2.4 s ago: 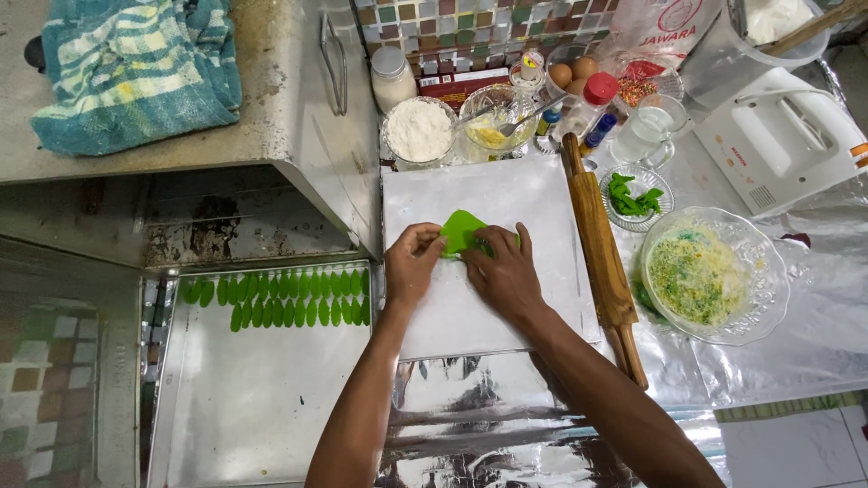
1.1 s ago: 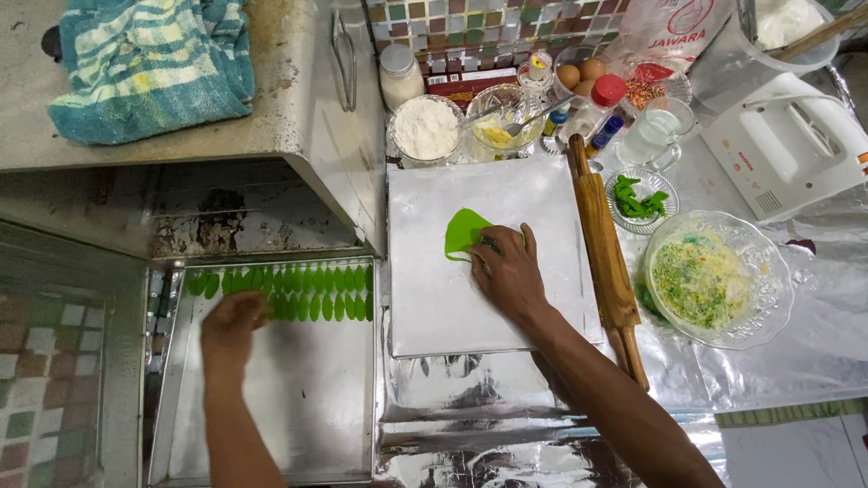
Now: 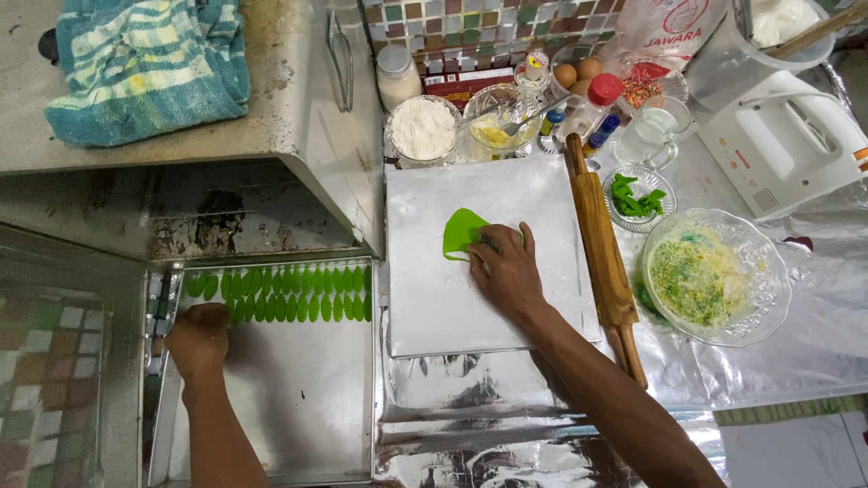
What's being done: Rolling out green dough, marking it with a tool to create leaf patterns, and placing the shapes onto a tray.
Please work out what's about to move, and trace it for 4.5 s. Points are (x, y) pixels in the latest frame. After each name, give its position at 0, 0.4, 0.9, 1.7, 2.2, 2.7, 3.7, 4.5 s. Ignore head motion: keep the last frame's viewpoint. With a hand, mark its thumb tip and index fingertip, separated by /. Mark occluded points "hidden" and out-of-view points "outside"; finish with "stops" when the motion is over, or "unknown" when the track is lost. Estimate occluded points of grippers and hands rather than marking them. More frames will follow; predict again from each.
left hand: (217, 317)/(209, 332) (227, 312)/(222, 307) (417, 288)/(418, 281) (468, 256)/(464, 250) (484, 255)/(443, 210) (481, 257)/(432, 198) (481, 258)/(433, 198) (467, 244)/(447, 212)
right hand: (476, 255)/(472, 252) (488, 248)/(487, 228) (490, 250)/(482, 240) (500, 265)/(490, 250) (499, 264)/(491, 254) (500, 261)/(494, 252) (494, 261)/(493, 257) (501, 268)/(492, 255)

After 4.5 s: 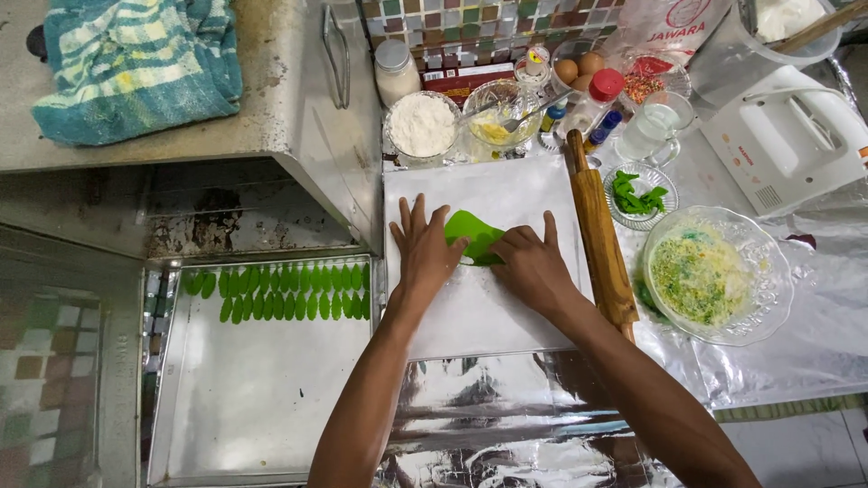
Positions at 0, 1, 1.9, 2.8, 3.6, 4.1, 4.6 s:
small metal leaf cutter: hidden (504, 242) (496, 231) (501, 222) (498, 221) (498, 221) (505, 228)
green dough leaf: hidden (510, 238) (496, 238) (413, 282) (212, 305) stops
left hand: (466, 240)/(446, 208) (502, 240)/(499, 223) (496, 242)/(495, 226) (410, 288)/(407, 275) (203, 301)/(217, 296) (202, 298)/(218, 301) (229, 291)/(229, 298)
right hand: (500, 265)/(491, 252) (520, 229)/(506, 234) (503, 249)/(499, 237) (509, 240)/(509, 227) (506, 236)/(502, 229) (506, 238)/(503, 229) (502, 244)/(505, 221)

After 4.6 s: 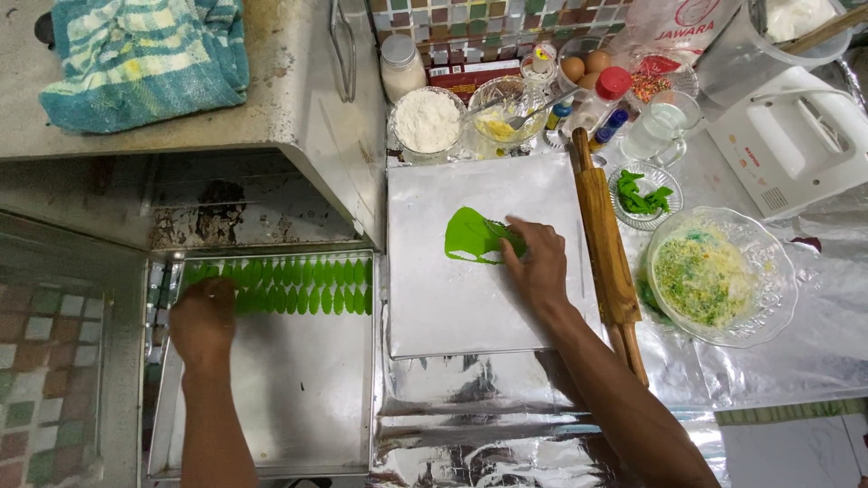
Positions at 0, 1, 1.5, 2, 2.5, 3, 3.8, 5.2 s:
small metal leaf cutter: (509, 226) (494, 239) (493, 241) (494, 238) (530, 235) (504, 237) (500, 236) (489, 242)
left hand: (231, 284)/(231, 292) (476, 245)/(476, 240) (476, 248)/(477, 245) (478, 248)/(479, 246) (481, 250)/(478, 242) (476, 251)/(485, 242) (479, 250)/(485, 241) (486, 252)/(440, 189)
right hand: (505, 242)/(508, 219) (502, 251)/(488, 235) (502, 251)/(489, 234) (502, 253)/(489, 233) (530, 241)/(521, 219) (506, 247)/(502, 234) (502, 248)/(498, 233) (492, 249)/(489, 240)

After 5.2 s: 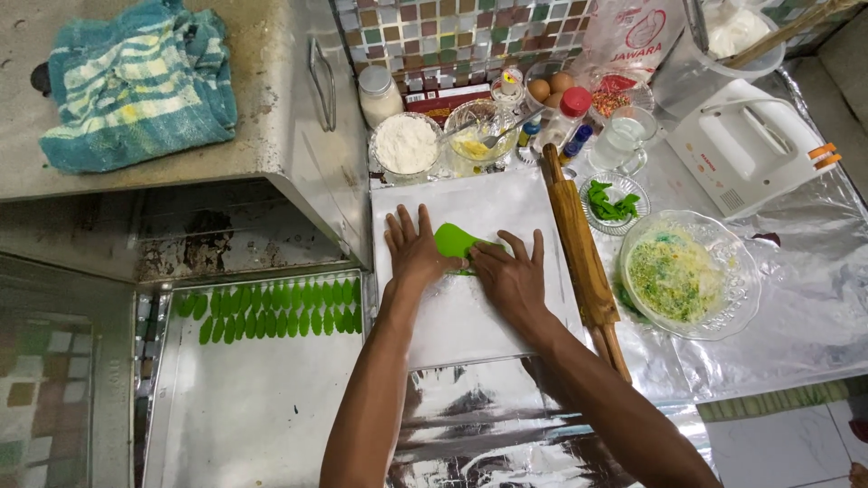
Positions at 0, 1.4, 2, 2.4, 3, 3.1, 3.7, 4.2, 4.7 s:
small metal leaf cutter: (471, 255) hidden hidden hidden hidden hidden (480, 237) (498, 233) (498, 232)
green dough leaf: hidden hidden hidden hidden hidden hidden (480, 242) (501, 227) (501, 225)
left hand: (469, 264)/(421, 206) (466, 261)/(417, 197) (459, 264)/(417, 200) (468, 263)/(419, 202) (455, 251)/(413, 201) (455, 250)/(414, 202) (453, 253)/(416, 205) (451, 254)/(418, 207) (452, 239)/(446, 218)
right hand: (474, 261)/(471, 253) (458, 281)/(463, 254) (473, 269)/(463, 256) (482, 260)/(474, 251) (473, 264)/(474, 260) (472, 264)/(475, 261) (483, 239)/(479, 232) (508, 225)/(499, 224) (508, 230)/(497, 225)

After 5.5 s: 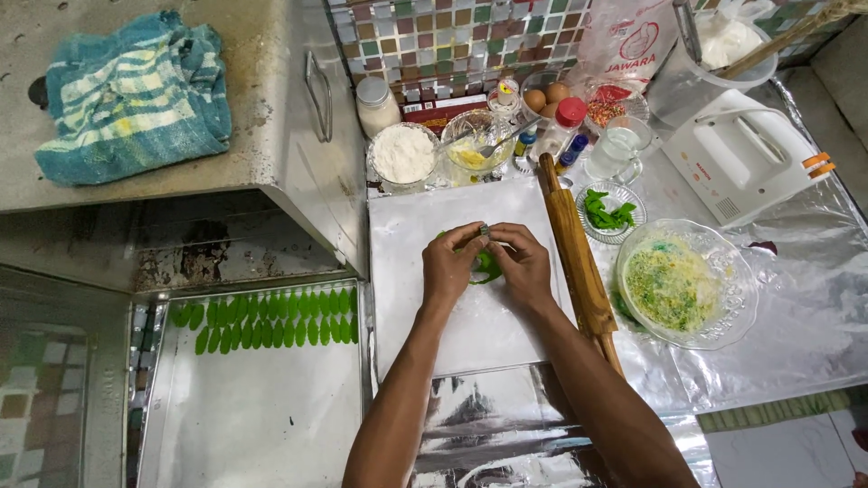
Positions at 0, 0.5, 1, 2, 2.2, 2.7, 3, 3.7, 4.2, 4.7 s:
small metal leaf cutter: (484, 230) (515, 219) (507, 222) (503, 223) (501, 223) (500, 224) (500, 222) (496, 261) stops
green dough leaf: (483, 237) (478, 237) (466, 243) (189, 338) stops
left hand: (484, 238)/(480, 220) (473, 236)/(473, 222) (472, 257)/(462, 231) (178, 357)/(195, 343) (186, 351)/(188, 344) (181, 345)/(182, 360) (176, 340)/(179, 359) (235, 335)/(188, 337) (379, 302)/(378, 291) (470, 281)/(471, 267)
right hand: (491, 245)/(489, 234) (516, 233)/(513, 227) (510, 232)/(505, 227) (505, 233)/(499, 229) (504, 232)/(498, 229) (504, 234)/(499, 231) (506, 237)/(502, 228) (495, 277)/(499, 258) (497, 273)/(495, 255) (504, 270)/(488, 254)

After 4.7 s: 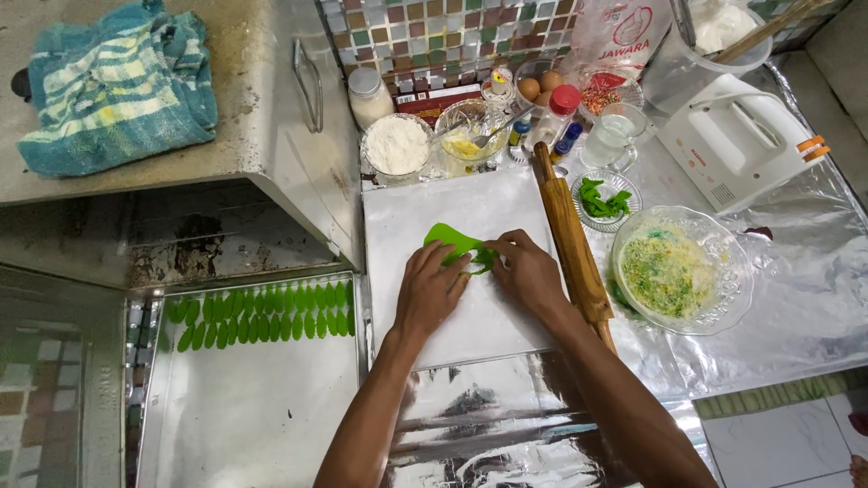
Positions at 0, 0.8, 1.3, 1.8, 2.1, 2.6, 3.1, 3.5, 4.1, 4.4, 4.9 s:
left hand: (466, 273)/(467, 258) (467, 274)/(475, 259) (470, 274)/(475, 260) (470, 274)/(475, 258) (470, 274)/(474, 259) (470, 276)/(475, 260) (473, 271)/(465, 245) (470, 270)/(461, 249) (472, 271)/(460, 248) (471, 267)/(460, 244) (481, 263)/(475, 261)
right hand: (499, 261)/(484, 245) (496, 259)/(483, 245) (494, 253)/(486, 243) (496, 260)/(488, 244) (500, 270)/(488, 243) (501, 269)/(486, 244) (490, 255)/(480, 252) (498, 253)/(497, 261) (493, 254)/(487, 248) (497, 253)/(494, 231) (494, 254)/(488, 244)

